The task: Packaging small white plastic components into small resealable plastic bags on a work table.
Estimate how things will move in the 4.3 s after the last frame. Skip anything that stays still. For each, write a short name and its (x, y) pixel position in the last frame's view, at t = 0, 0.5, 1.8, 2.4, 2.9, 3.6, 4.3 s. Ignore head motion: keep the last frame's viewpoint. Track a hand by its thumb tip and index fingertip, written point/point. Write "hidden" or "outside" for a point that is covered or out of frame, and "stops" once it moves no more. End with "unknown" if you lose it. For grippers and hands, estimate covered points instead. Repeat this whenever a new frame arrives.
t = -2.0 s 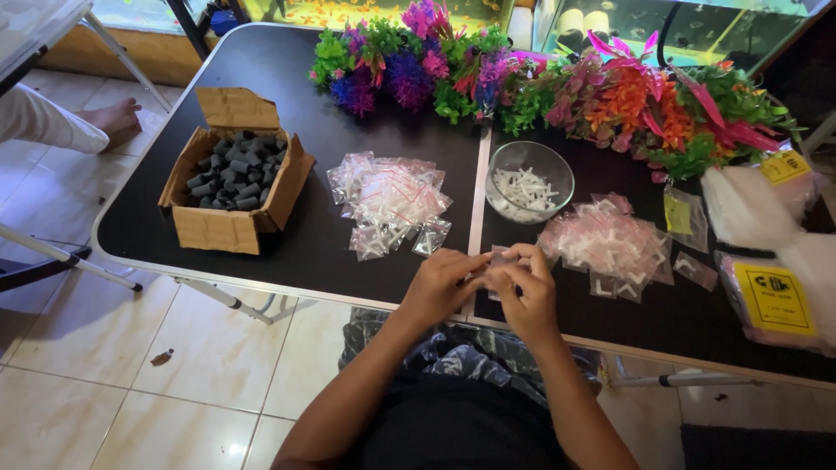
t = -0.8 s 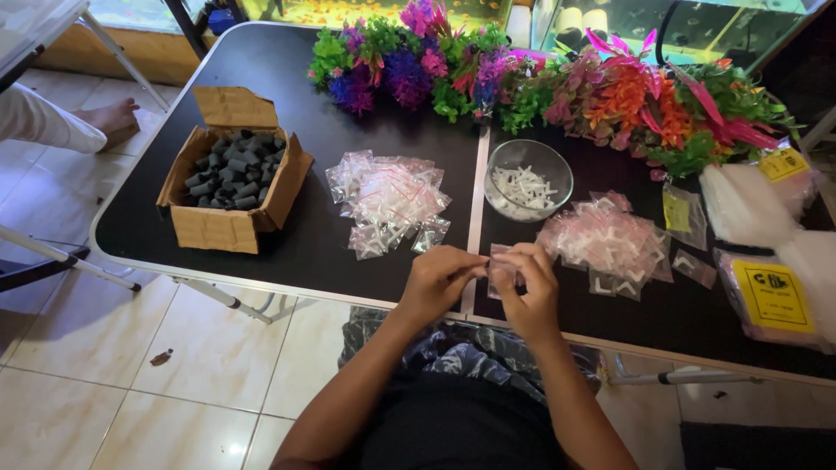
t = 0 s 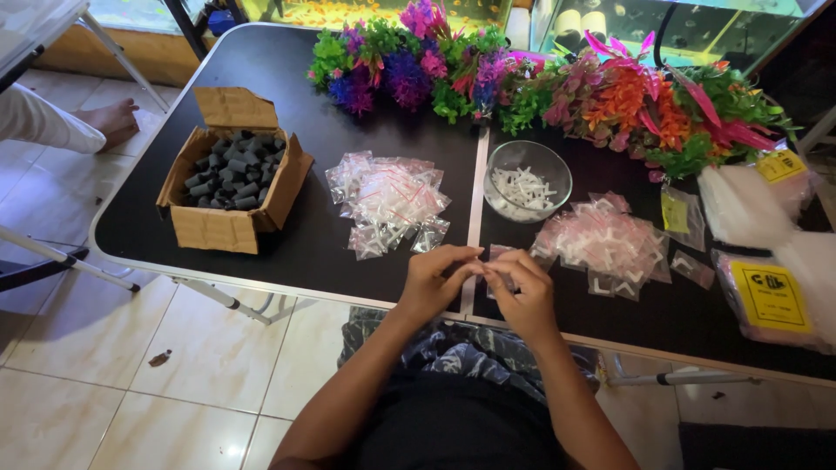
small clear zip bag: (481, 266) (485, 263) (494, 266) (619, 239) hidden hidden hidden
left hand: (483, 268)/(482, 252) (481, 264)/(477, 238) (482, 264)/(483, 249) (479, 260)/(479, 242) (483, 262)/(482, 246) (484, 265)/(485, 246) (492, 277)/(493, 272)
right hand: (482, 267)/(481, 266) (499, 262)/(497, 268) (505, 270)/(503, 274) (615, 244)/(614, 234) (510, 275)/(523, 256) (501, 278)/(510, 271) (495, 279)/(504, 270)

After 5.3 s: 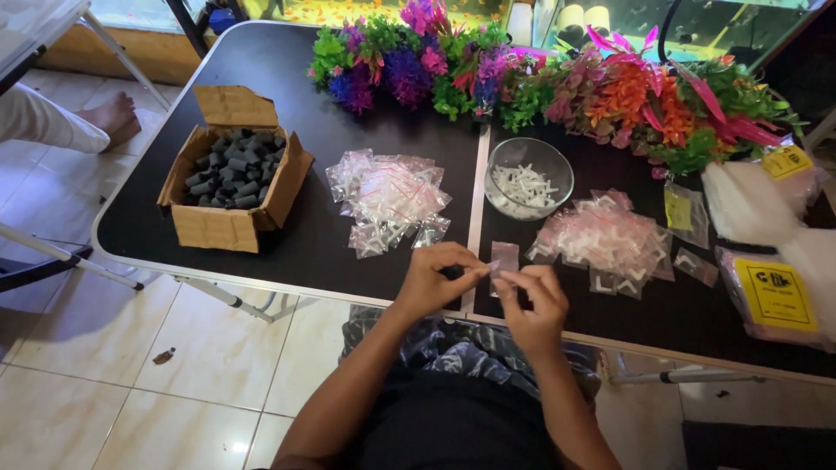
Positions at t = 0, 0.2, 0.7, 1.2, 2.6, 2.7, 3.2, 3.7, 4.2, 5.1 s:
small clear zip bag: (494, 270) (493, 273) (490, 265) (491, 273) (493, 273) (492, 273) (489, 277) (489, 278) (484, 269) (477, 262)
left hand: (489, 274)/(488, 267) (492, 280)/(488, 276) (492, 285)/(492, 281) (490, 282)/(483, 280) (495, 290)/(497, 260) (493, 290)/(495, 261) (497, 291)/(499, 267) (495, 294)/(500, 273) (495, 287)/(493, 251) (492, 293)/(489, 242)
right hand: (495, 277)/(500, 273) (484, 281)/(495, 273) (495, 274)/(490, 270) (495, 274)/(491, 273) (510, 280)/(502, 278) (504, 279)/(494, 276) (479, 297)/(481, 286) (466, 300)/(475, 297) (552, 228)/(547, 224) (534, 194)/(527, 191)

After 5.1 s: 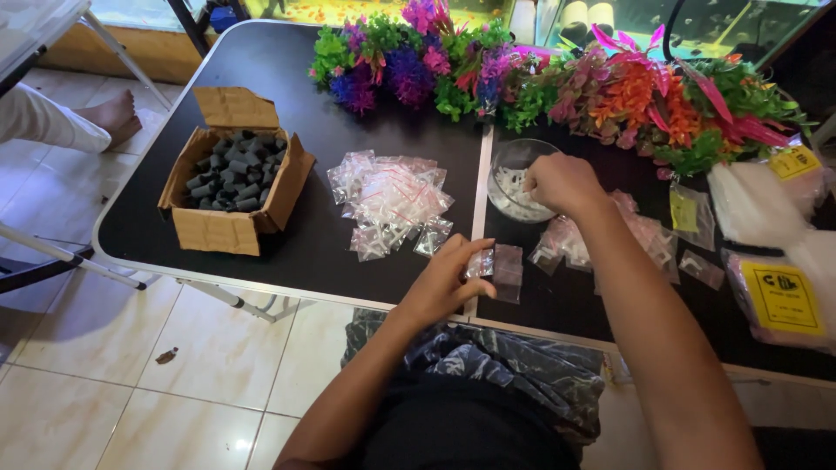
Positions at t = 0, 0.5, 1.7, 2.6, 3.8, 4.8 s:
small white plastic connector: (526, 187) (534, 187) (488, 272) hidden hidden hidden
left hand: (496, 295)/(492, 243) (491, 275)/(494, 241) (500, 293)/(502, 258) (485, 280)/(496, 260) (490, 269)/(492, 272) (482, 261)/(484, 260)
right hand: (538, 194)/(531, 191) (538, 193)/(540, 187) (496, 276)/(492, 272) (496, 285)/(498, 278) (484, 289)/(489, 279) (494, 284)/(492, 282)

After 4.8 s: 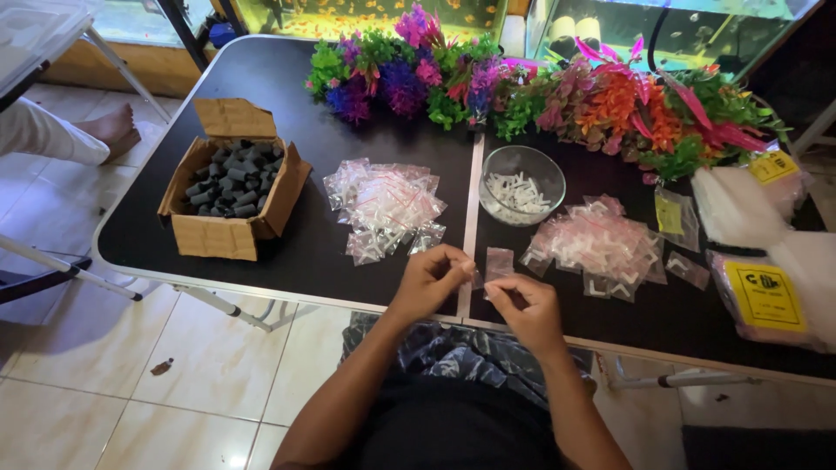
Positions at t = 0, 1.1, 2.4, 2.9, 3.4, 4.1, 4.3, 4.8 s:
small clear zip bag: (479, 278) (618, 244) hidden hidden hidden hidden hidden hidden
left hand: (473, 265)/(475, 264) (467, 257)/(467, 262) (489, 285)/(489, 263) (485, 279)/(487, 276) (481, 274)/(477, 271) (487, 287)/(484, 281) stops
right hand: (486, 287)/(483, 286) (627, 241)/(618, 234) (510, 276)/(506, 280) (519, 267)/(510, 270) (490, 287)/(498, 285) (472, 292)/(485, 286) (477, 288)/(486, 281) (484, 288)/(484, 275)

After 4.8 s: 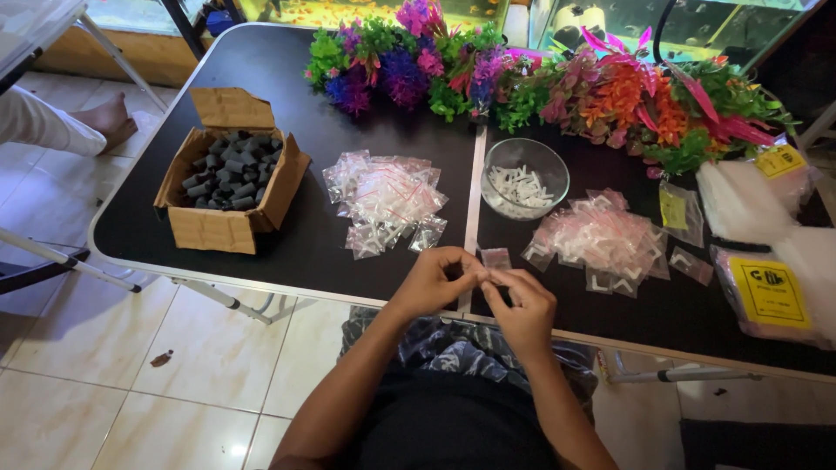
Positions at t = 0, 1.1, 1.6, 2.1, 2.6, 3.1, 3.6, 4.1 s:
left hand: (485, 280)/(486, 274) (486, 284)/(484, 287) (483, 292)/(480, 289) (496, 298)/(502, 265) (498, 297)/(497, 266) (496, 298)/(494, 271) (495, 297)/(493, 274) (494, 288)/(490, 263)
right hand: (485, 282)/(486, 269) (489, 283)/(486, 277) (497, 281)/(495, 276) (494, 284)/(490, 285) (502, 286)/(486, 283) (490, 291)/(479, 290) (477, 294)/(479, 287) (541, 235)/(545, 244)

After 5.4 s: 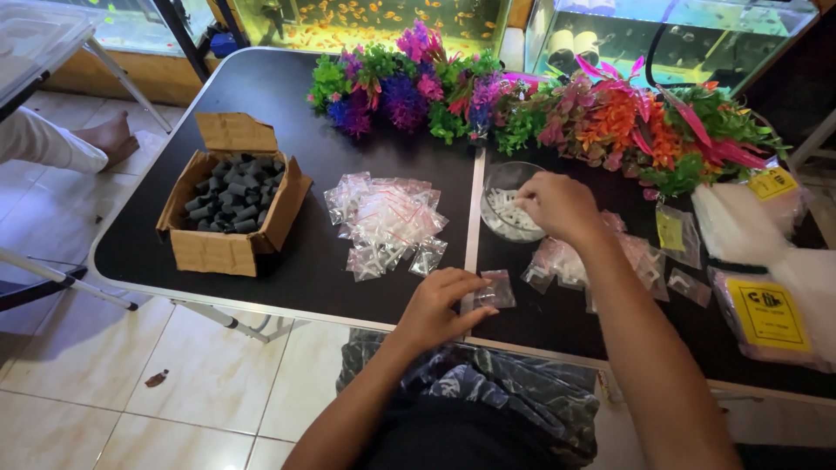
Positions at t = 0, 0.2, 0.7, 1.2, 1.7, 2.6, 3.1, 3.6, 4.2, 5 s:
small clear zip bag: (485, 296) (487, 292) (489, 294) (484, 297) (484, 306) (483, 299) (482, 303) (485, 304) (605, 272) hidden
small white plastic connector: (513, 200) (528, 216) (498, 294) hidden hidden hidden hidden hidden hidden hidden
left hand: (493, 310)/(492, 285) (495, 307)/(488, 277) (495, 313)/(491, 280) (491, 311)/(490, 283) (499, 332)/(495, 297) (490, 295)/(490, 295) (491, 305)/(488, 297) (485, 301)/(488, 302) (477, 290)/(481, 289) (479, 289)/(483, 288)
right hand: (519, 205)/(517, 203) (526, 221)/(530, 217) (506, 296)/(503, 294) (490, 308)/(488, 297) (489, 316)/(487, 312) (485, 308)/(486, 304) (490, 307)/(485, 312) (495, 311)/(485, 310) (616, 276)/(619, 269) (579, 277)/(584, 272)

